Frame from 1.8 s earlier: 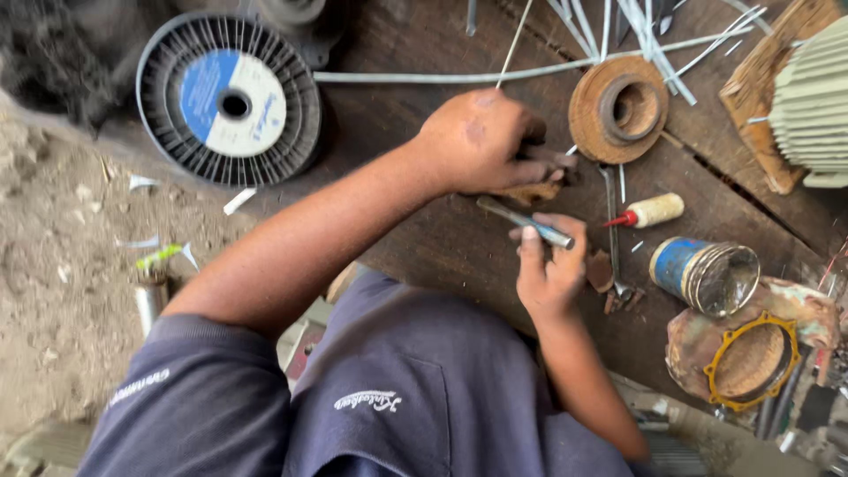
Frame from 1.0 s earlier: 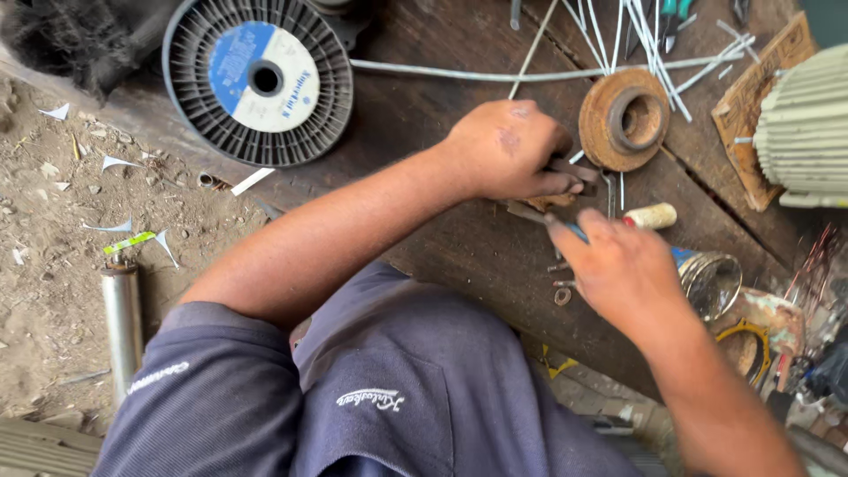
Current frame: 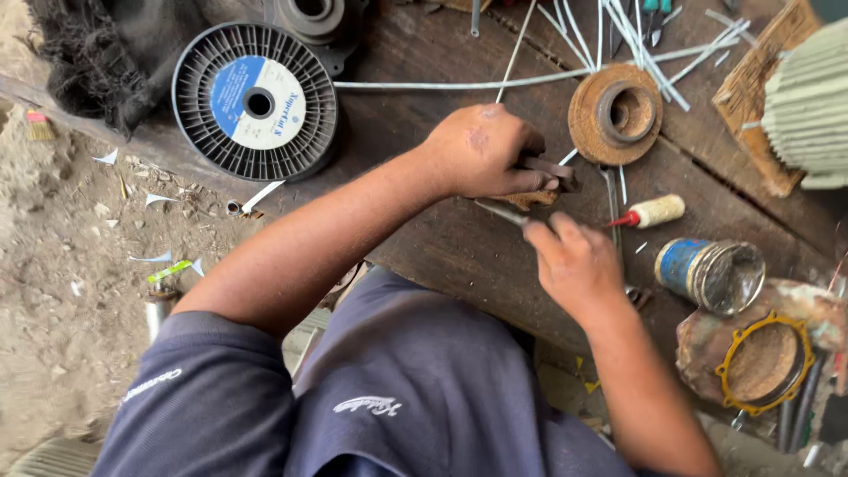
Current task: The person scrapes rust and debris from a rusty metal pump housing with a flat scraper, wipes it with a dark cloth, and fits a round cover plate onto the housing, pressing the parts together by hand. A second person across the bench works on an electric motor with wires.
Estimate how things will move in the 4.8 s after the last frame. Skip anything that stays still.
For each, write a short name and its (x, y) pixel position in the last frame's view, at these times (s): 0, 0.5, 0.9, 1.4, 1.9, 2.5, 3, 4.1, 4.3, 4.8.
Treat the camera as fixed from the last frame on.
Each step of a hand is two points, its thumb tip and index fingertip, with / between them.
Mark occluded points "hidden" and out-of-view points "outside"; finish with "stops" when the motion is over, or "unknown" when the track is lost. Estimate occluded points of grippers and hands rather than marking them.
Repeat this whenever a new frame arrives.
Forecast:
flat metal scraper: (521, 220) (522, 228) (545, 225) (545, 207) (538, 225) (530, 226) (529, 217) (511, 215) (517, 216) (539, 223)
left hand: (539, 185)/(519, 163) (546, 185)/(540, 170) (568, 173)/(540, 151) (545, 168)/(514, 144) (548, 191)/(530, 160) (549, 185)/(533, 157) (547, 181)/(530, 149) (537, 183)/(502, 161) (538, 183)/(506, 158) (553, 184)/(531, 163)
right hand: (550, 239)/(540, 228) (529, 238)/(533, 229) (567, 254)/(550, 230) (560, 230)/(547, 217) (560, 254)/(538, 233) (560, 257)/(537, 233) (556, 248)/(537, 226) (546, 236)/(529, 224) (542, 236)/(527, 224) (564, 244)/(554, 233)

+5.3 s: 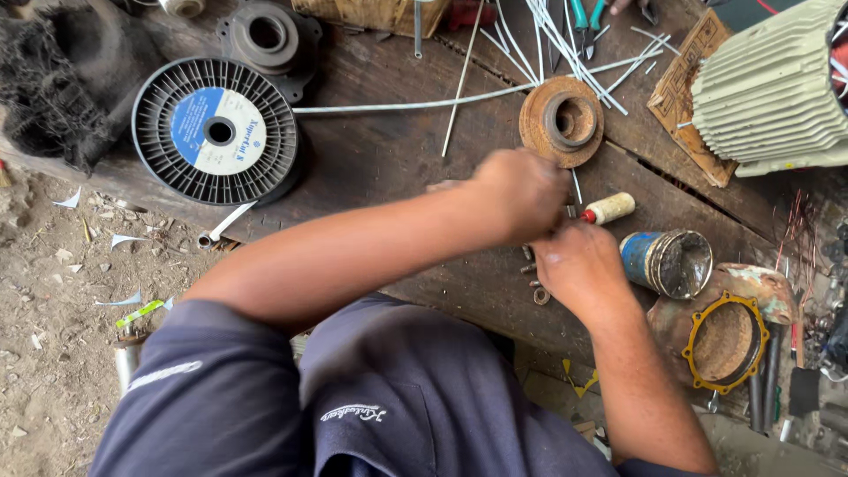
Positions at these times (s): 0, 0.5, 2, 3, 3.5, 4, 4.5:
rusty round pump housing: (484, 205) (484, 205) (488, 192) (479, 185) (474, 185) (463, 185) (456, 184)
flat metal scraper: hidden hidden (503, 220) (486, 217) (475, 222) (462, 221) (450, 234)
left hand: (549, 211)/(538, 195) (573, 232)/(569, 225) (499, 185)/(488, 168) (494, 181)/(486, 158) (488, 176)/(484, 156) (482, 180)/(479, 158) (475, 172)/(471, 155)
right hand: (542, 243)/(538, 240) (546, 258)/(548, 248) (526, 242)/(496, 224) (503, 234)/(487, 224) (495, 233)/(488, 222) (480, 231)/(481, 218) (456, 250)/(459, 236)

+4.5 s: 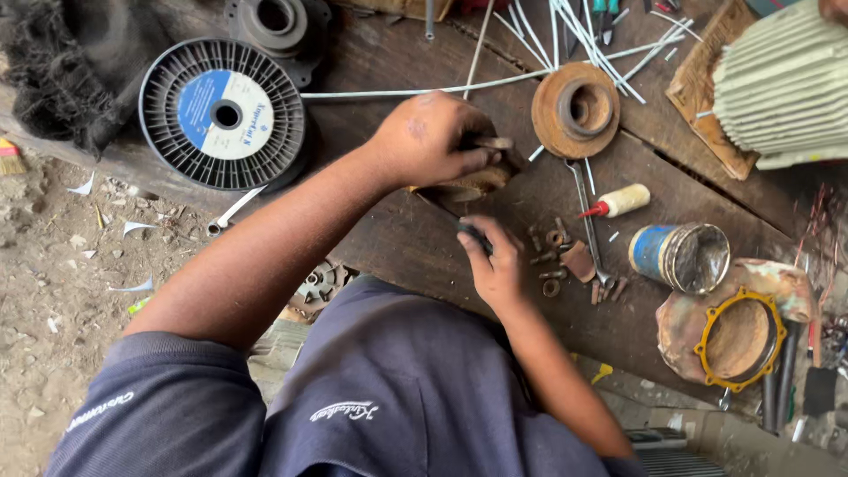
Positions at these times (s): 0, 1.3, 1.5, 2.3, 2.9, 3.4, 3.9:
rusty round pump housing: (466, 172) (324, 249) (293, 263) (428, 167) stops
flat metal scraper: (460, 224) (502, 202) stops
dark cloth rag: (117, 50) (117, 50) (117, 50) (117, 50) (117, 50) outside outside
left hand: (487, 160)/(483, 142) (333, 303)/(331, 262) (308, 341)/(300, 325) (444, 112)/(418, 119) (432, 110)/(423, 78) (412, 112)/(411, 63) (417, 115)/(422, 84)
right hand: (466, 240)/(469, 226) (396, 268)/(382, 262) (368, 277)/(368, 278) (476, 165)/(460, 132) (102, 102)/(24, 15) outside outside

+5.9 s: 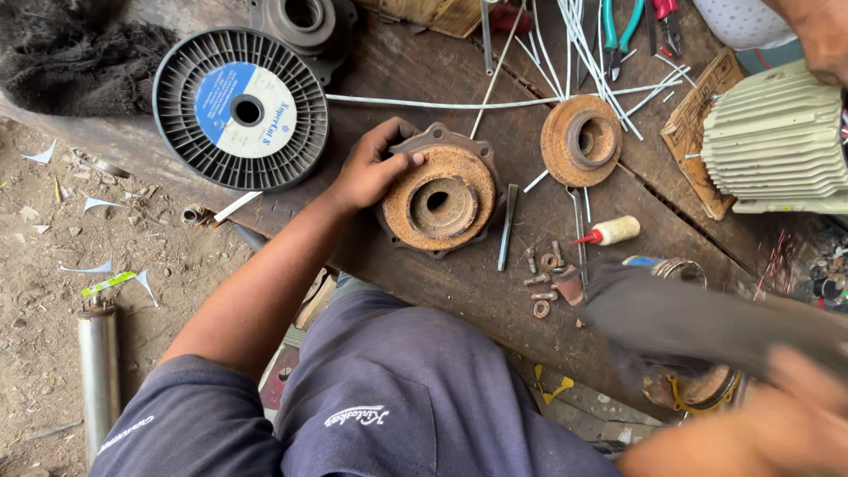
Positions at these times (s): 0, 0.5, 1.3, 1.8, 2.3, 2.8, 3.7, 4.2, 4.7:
rusty round pump housing: (439, 195) (437, 188) (453, 197) (461, 202) (461, 204) (460, 205) (447, 235) (444, 215) (427, 218)
dark cloth rag: (689, 325) (437, 233) (468, 255) (484, 240) (488, 246) (480, 238) (497, 231) (491, 230) (494, 236)
left hand: (424, 156)/(422, 140) (430, 151)/(423, 137) (458, 160)/(448, 128) (467, 178)/(454, 142) (468, 181)/(454, 146) (464, 171)/(444, 141) (445, 200)/(418, 185) (424, 168)/(411, 167) (389, 175)/(388, 178)
right hand: (727, 310)/(755, 299) (425, 220)/(435, 194) (475, 245)/(470, 238) (491, 245)/(486, 240) (498, 234)/(496, 231) (493, 227)/(492, 214) (461, 267)/(457, 260) (459, 258)/(449, 257) (444, 267)/(441, 254)

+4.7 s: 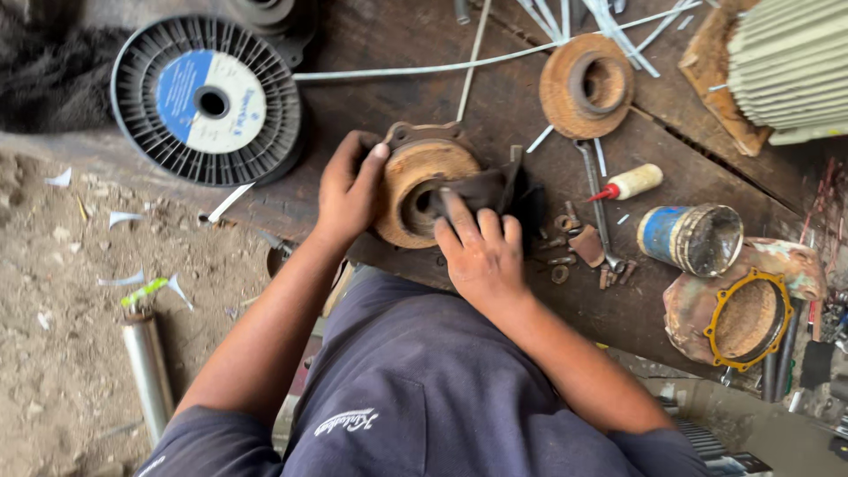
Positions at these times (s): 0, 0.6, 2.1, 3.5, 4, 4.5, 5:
rusty round pump housing: (427, 189) (429, 190) (441, 172) (486, 198) (496, 198) (451, 178) (435, 174)
dark cloth rag: (504, 201) (502, 241) (474, 209) (515, 234) (505, 277) (522, 267) (536, 254)
left hand: (381, 149)/(381, 153) (386, 151)/(383, 158) (418, 141)/(400, 140) (491, 203)/(463, 184) (499, 196)/(473, 173) (461, 134)/(425, 119) (419, 125)/(398, 123)
right hand: (450, 239)/(445, 226) (533, 229)/(531, 214) (472, 254)/(465, 217) (504, 263)/(490, 245) (497, 258)/(503, 224) (535, 262)/(554, 231) (555, 251)/(582, 229)

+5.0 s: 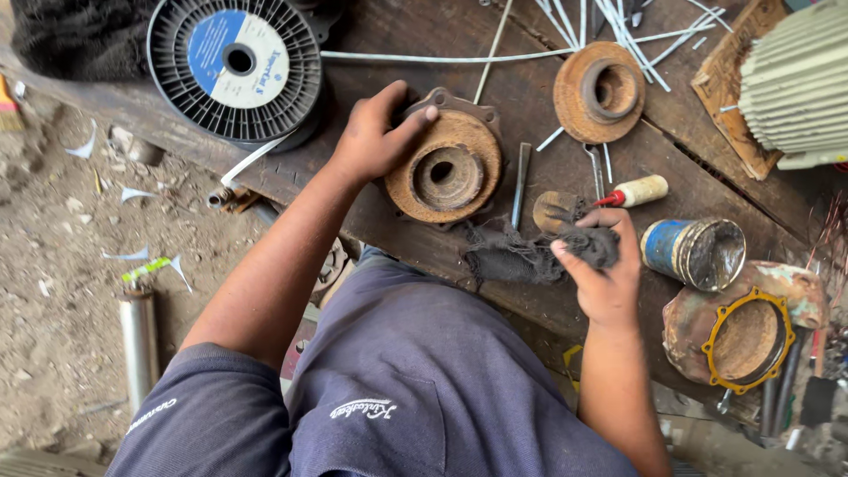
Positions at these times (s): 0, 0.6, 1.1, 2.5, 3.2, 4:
rusty round pump housing: (444, 162) (450, 158) (452, 157) (435, 167) (423, 167) (423, 167)
dark cloth rag: (537, 249) (443, 211) (439, 224) (453, 218) (508, 243) outside
left hand: (433, 111)/(413, 109) (436, 116)/(415, 111) (423, 125)/(405, 131) (395, 158)/(386, 154) (382, 217)/(350, 169) (37, 43)/outside
right hand: (556, 248)/(584, 227) (439, 236)/(444, 191) (434, 202)/(447, 170) (472, 234)/(458, 197) (569, 210)/(562, 172) (521, 235)/(523, 215)

